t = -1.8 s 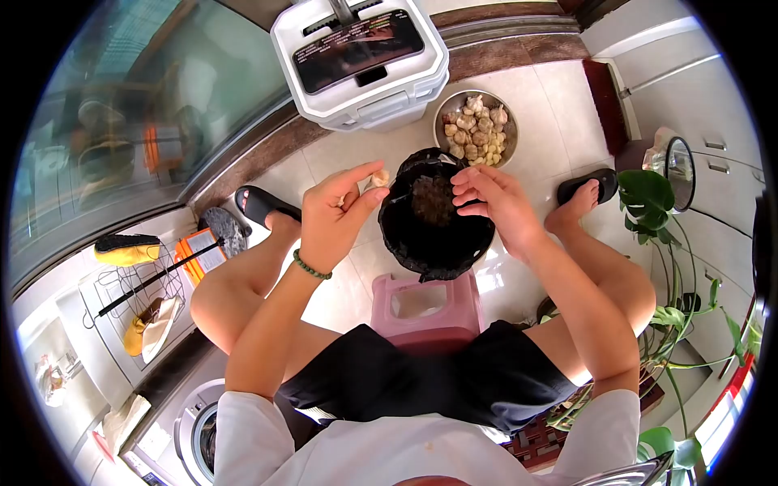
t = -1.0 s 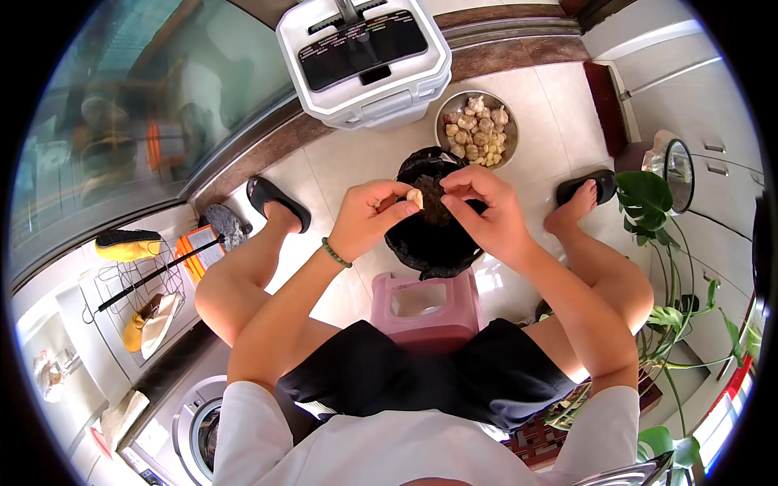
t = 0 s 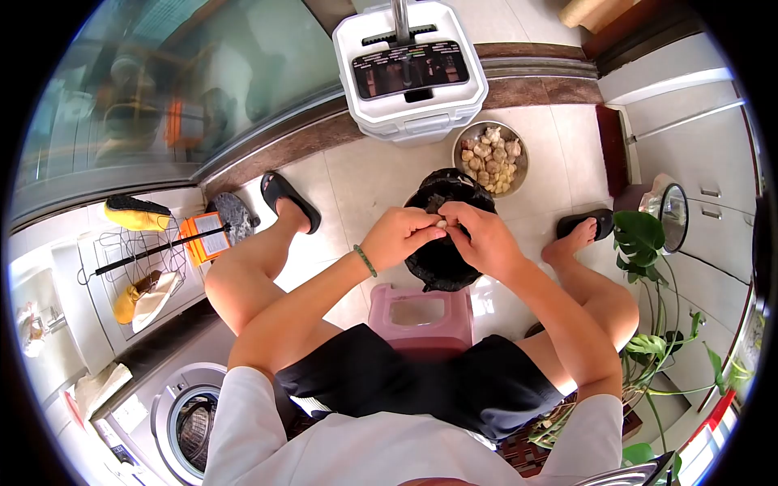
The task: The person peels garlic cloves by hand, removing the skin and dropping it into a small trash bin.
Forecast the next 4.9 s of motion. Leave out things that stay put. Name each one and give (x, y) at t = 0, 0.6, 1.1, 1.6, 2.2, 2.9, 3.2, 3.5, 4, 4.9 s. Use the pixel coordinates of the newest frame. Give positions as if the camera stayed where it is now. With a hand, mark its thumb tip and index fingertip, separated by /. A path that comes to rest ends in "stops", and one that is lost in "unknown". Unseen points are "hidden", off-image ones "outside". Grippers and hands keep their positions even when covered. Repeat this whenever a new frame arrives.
garlic clove: (441, 224) (441, 218) (441, 210) (436, 199) (454, 224) (451, 230) (449, 225) (447, 219) (431, 202) (444, 228)
left hand: (442, 235)/(441, 225) (440, 226)/(444, 221) (439, 214)/(444, 212) (430, 199)/(442, 195) (449, 230)/(455, 222) (449, 238)/(453, 226) (446, 230)/(452, 221) (444, 221)/(453, 212) (425, 199)/(441, 199) (439, 220)/(438, 241)
right hand: (452, 228)/(446, 212) (453, 220)/(454, 202) (456, 226)/(456, 207) (459, 237)/(454, 223) (463, 232)/(463, 227) (457, 233)/(461, 231) (455, 227)/(459, 229) (455, 225)/(458, 226) (461, 228)/(462, 227) (457, 224)/(456, 217)

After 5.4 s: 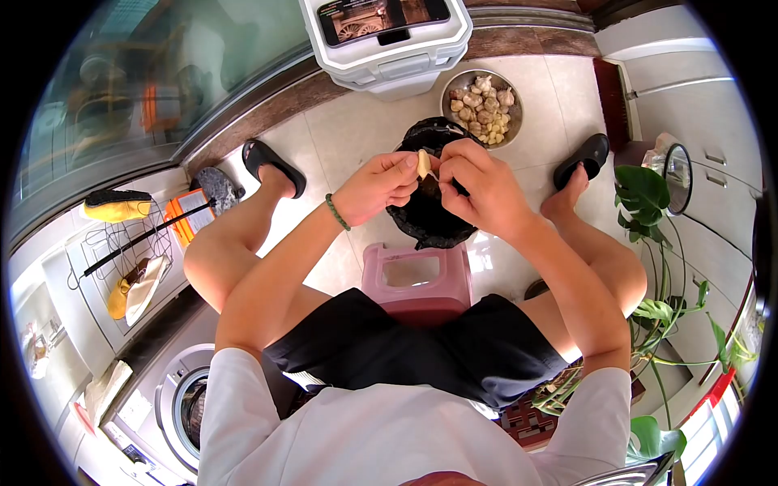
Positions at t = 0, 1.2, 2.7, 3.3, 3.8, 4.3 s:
garlic clove: (423, 164) (427, 188) (423, 154) (417, 168) (424, 182) (425, 185)
left hand: (415, 154)/(430, 176) (421, 171)/(426, 201) (420, 163)/(430, 168) (416, 169)/(425, 183) (423, 183)/(425, 201) (426, 185)/(419, 206)
right hand: (447, 185)/(451, 178) (441, 187)/(436, 178) (452, 155)/(451, 159) (449, 179)/(439, 174) (439, 187)/(432, 162) (438, 188)/(429, 168)

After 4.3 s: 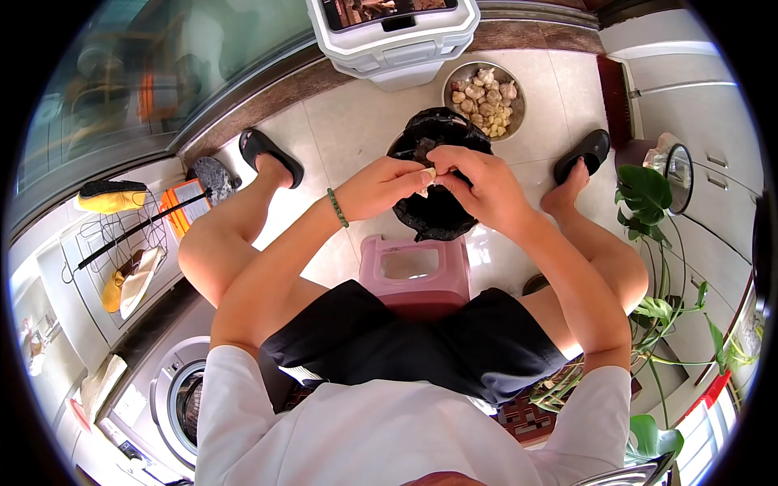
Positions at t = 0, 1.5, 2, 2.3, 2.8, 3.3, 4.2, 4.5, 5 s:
garlic clove: (429, 175) (431, 153) (433, 151) (433, 156) (431, 159) (432, 168) (440, 160) stops
left hand: (429, 175)/(421, 196) (426, 154)/(429, 175) (431, 159)/(440, 157) (430, 168)/(433, 158) (428, 172)/(435, 149) (434, 177)/(433, 163) (443, 172)/(446, 159) stops
right hand: (443, 178)/(434, 157) (447, 188)/(448, 169) (455, 179)/(453, 166) (454, 177)/(455, 164) (452, 169)/(452, 157) (451, 174)/(453, 171) (453, 168)/(455, 161) (458, 163)/(458, 150) (453, 165)/(449, 155)

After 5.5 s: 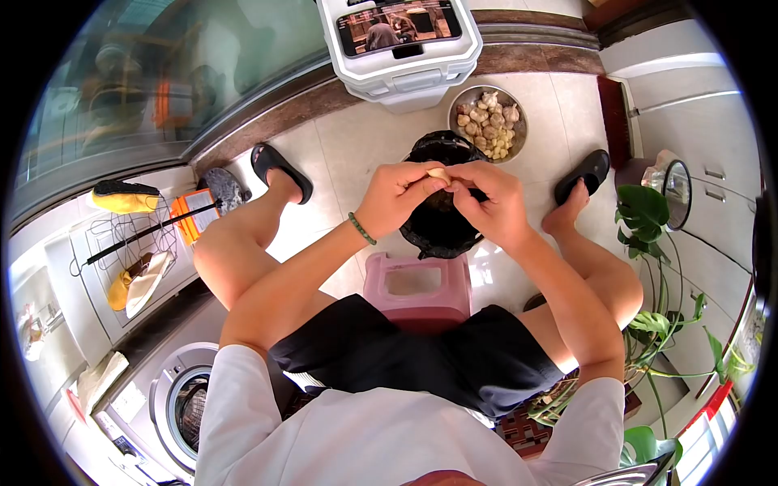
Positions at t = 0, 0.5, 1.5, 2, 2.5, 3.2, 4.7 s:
garlic clove: (439, 175) (439, 178) (440, 185) (442, 197) (441, 193) (437, 189) (438, 201)
left hand: (443, 184)/(449, 172) (443, 186)/(449, 176) (438, 192)/(446, 188) (439, 195)/(440, 206) (442, 200)/(441, 204) (438, 201)/(444, 198) (431, 207)/(434, 198)
right hand: (456, 184)/(453, 174) (455, 187)/(454, 178) (460, 185)/(463, 181) (454, 186)/(453, 184) (451, 192)/(455, 193) (459, 179)/(460, 183) (452, 201)/(439, 190)

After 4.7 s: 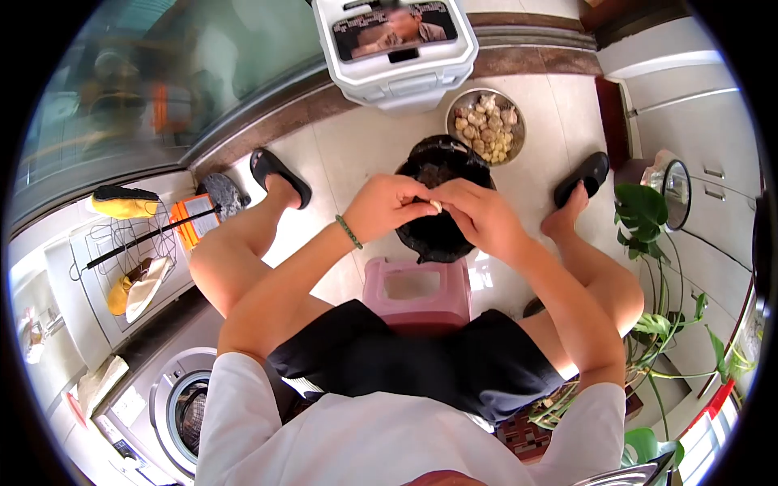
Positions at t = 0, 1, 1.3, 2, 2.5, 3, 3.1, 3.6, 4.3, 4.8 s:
garlic clove: (435, 205) (438, 202) (442, 209) (442, 204) (437, 195) (429, 178) (431, 183) (442, 200) stops
left hand: (428, 211)/(431, 203) (443, 207)/(439, 218) (442, 215)/(446, 220) (439, 202)/(432, 210) (436, 192)/(430, 202) (419, 168)/(425, 188) (422, 172)/(427, 193) (438, 193)/(440, 206) (441, 202)/(449, 198) (440, 206)/(447, 199)
right hand: (449, 206)/(435, 194) (452, 218)/(432, 192) (457, 215)/(435, 201) (453, 209)/(447, 181) (452, 208)/(444, 184) (452, 218)/(442, 202) (451, 212)/(448, 194) (452, 199)/(452, 181) (456, 198)/(450, 169) (456, 203)/(443, 175)

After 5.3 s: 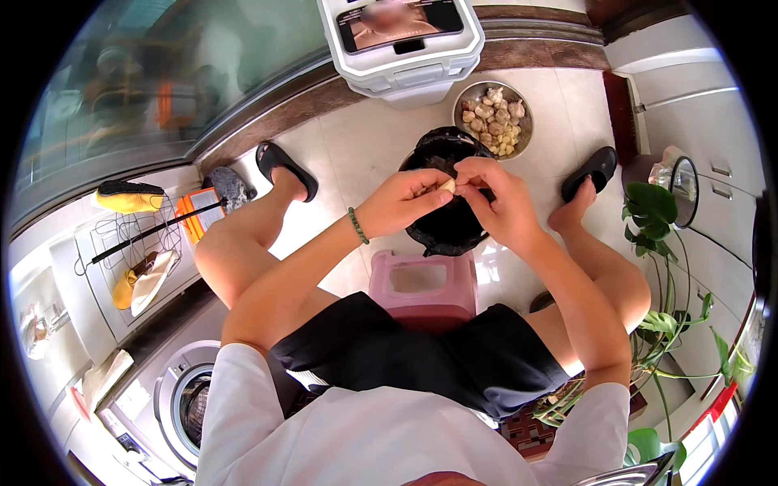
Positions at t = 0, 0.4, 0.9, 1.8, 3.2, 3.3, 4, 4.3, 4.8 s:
garlic clove: (447, 186) (450, 186) (434, 162) (447, 188) (447, 185) (448, 183) (435, 159) (446, 167) (449, 173)
left hand: (447, 195)/(455, 193) (447, 192)/(457, 193) (429, 162)/(449, 168) (443, 185)/(453, 195) (444, 184)/(446, 196) (443, 183)/(446, 197) (426, 155)/(450, 163) (439, 170)/(456, 168) (448, 183)/(452, 173)
right hand: (462, 189)/(459, 166) (463, 196)/(460, 173) (457, 213)/(448, 194) (460, 191)/(453, 171) (459, 193)/(446, 171) (458, 192)/(448, 169) (462, 198)/(458, 179) (460, 190)/(464, 169) (461, 182)/(464, 159)

